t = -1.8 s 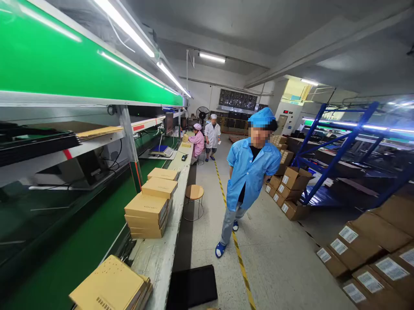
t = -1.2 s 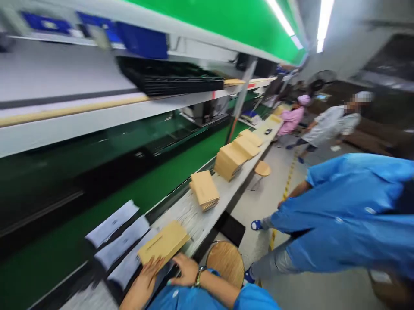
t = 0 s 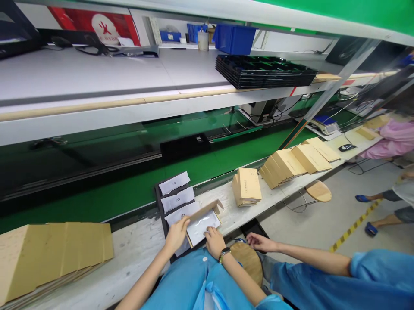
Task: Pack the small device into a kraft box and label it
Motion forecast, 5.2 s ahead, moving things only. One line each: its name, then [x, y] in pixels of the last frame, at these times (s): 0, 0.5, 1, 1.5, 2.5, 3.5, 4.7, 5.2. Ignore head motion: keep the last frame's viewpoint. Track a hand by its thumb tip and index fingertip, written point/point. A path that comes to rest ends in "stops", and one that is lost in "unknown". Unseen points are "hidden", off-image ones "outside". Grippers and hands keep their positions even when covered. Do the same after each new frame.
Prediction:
kraft box with hinged lid: [203, 224] [195, 219] [192, 218] [193, 218] [196, 217] [213, 217] hidden hidden
white paper insert packet: [203, 228] [199, 227] [217, 212] [225, 216] [247, 189] [270, 193] [251, 183] [187, 200]
left hand: [189, 220]/[193, 219] [174, 208]/[176, 208] [171, 209]/[175, 210] [172, 209]/[176, 208] [174, 208]/[178, 207] [192, 201]/[197, 200] unknown
right hand: [206, 240]/[204, 234] [209, 225]/[208, 221] [220, 220]/[218, 219] [227, 229]/[227, 222] [257, 193]/[255, 187] [280, 201]/[277, 193] [240, 227]/[235, 217] [194, 208]/[196, 197]

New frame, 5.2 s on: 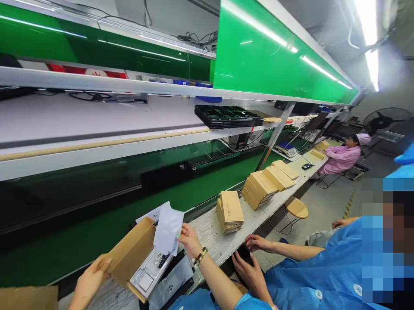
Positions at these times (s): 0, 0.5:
white paper insert packet: [168, 230] [146, 270]
right hand: [176, 238]/[178, 226] [154, 277]/[157, 277]

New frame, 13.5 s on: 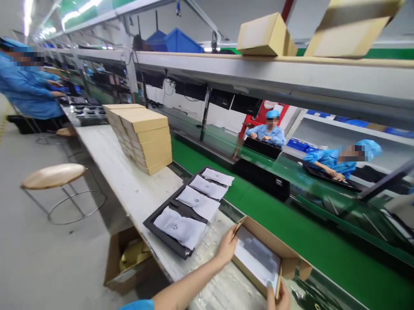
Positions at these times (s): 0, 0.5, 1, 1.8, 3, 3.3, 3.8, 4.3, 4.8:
small device in translucent white bag: [179, 226] [180, 229] [173, 257] [249, 285] [222, 279] [218, 282] [221, 288] [220, 285] [223, 295]
left hand: [238, 241]/[238, 227] [174, 238]/[185, 219] [193, 246]/[199, 245] [240, 278]/[233, 282] [223, 284]/[228, 266] [215, 272]/[217, 272] [218, 273]/[219, 279] [215, 290]/[219, 268] [221, 283]/[225, 269]

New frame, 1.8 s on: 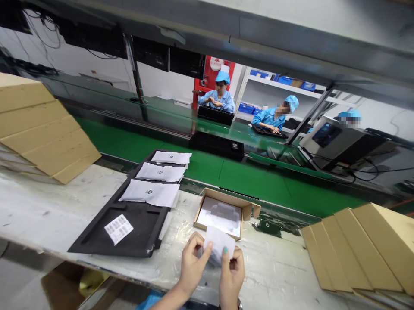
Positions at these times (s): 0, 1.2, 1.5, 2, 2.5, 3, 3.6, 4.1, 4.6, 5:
small device in translucent white bag: [218, 246] [194, 254] [190, 258] [194, 262] [194, 259] [197, 266] [195, 254] [197, 255] [204, 275] [208, 259]
left hand: [208, 246]/[203, 253] [195, 258]/[198, 240] [186, 253]/[188, 251] [189, 251]/[191, 255] [190, 266]/[191, 245] [193, 259]/[197, 242] [191, 261]/[195, 245] [190, 245]/[198, 246] [192, 253]/[206, 247] [208, 245]/[208, 233]
right hand: [227, 252]/[227, 263] [210, 262]/[207, 257] [203, 260]/[200, 262] [196, 267]/[200, 246] [199, 272]/[199, 253] [208, 269]/[206, 252] [208, 256]/[203, 255] [208, 260]/[204, 261] [211, 279]/[201, 267] [209, 266]/[222, 243]

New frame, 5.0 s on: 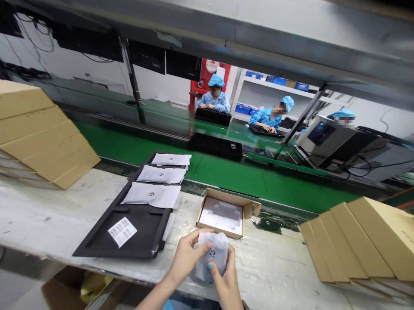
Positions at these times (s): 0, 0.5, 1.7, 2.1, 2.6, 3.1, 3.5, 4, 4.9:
kraft box with hinged lid: [223, 214] [223, 214] [223, 214] [223, 214] [223, 214] [223, 214] [225, 214] [221, 227] [229, 218]
small device in translucent white bag: [212, 256] [212, 256] [216, 219] [218, 219] [217, 217] [223, 219] [224, 216] hidden hidden
left hand: [212, 242]/[212, 231] [214, 255]/[211, 250] [219, 228]/[211, 209] [220, 228]/[211, 207] [220, 228]/[218, 208] [210, 214]/[205, 206] [207, 202]/[211, 189] [202, 227]/[205, 212] [207, 205]/[213, 200]
right hand: [214, 262]/[225, 240] [217, 262]/[228, 237] [223, 220]/[216, 211] [219, 209]/[216, 208] [225, 219]/[223, 211] [242, 228]/[247, 217] [248, 218]/[249, 207] [245, 246]/[245, 225] [256, 219]/[251, 210]

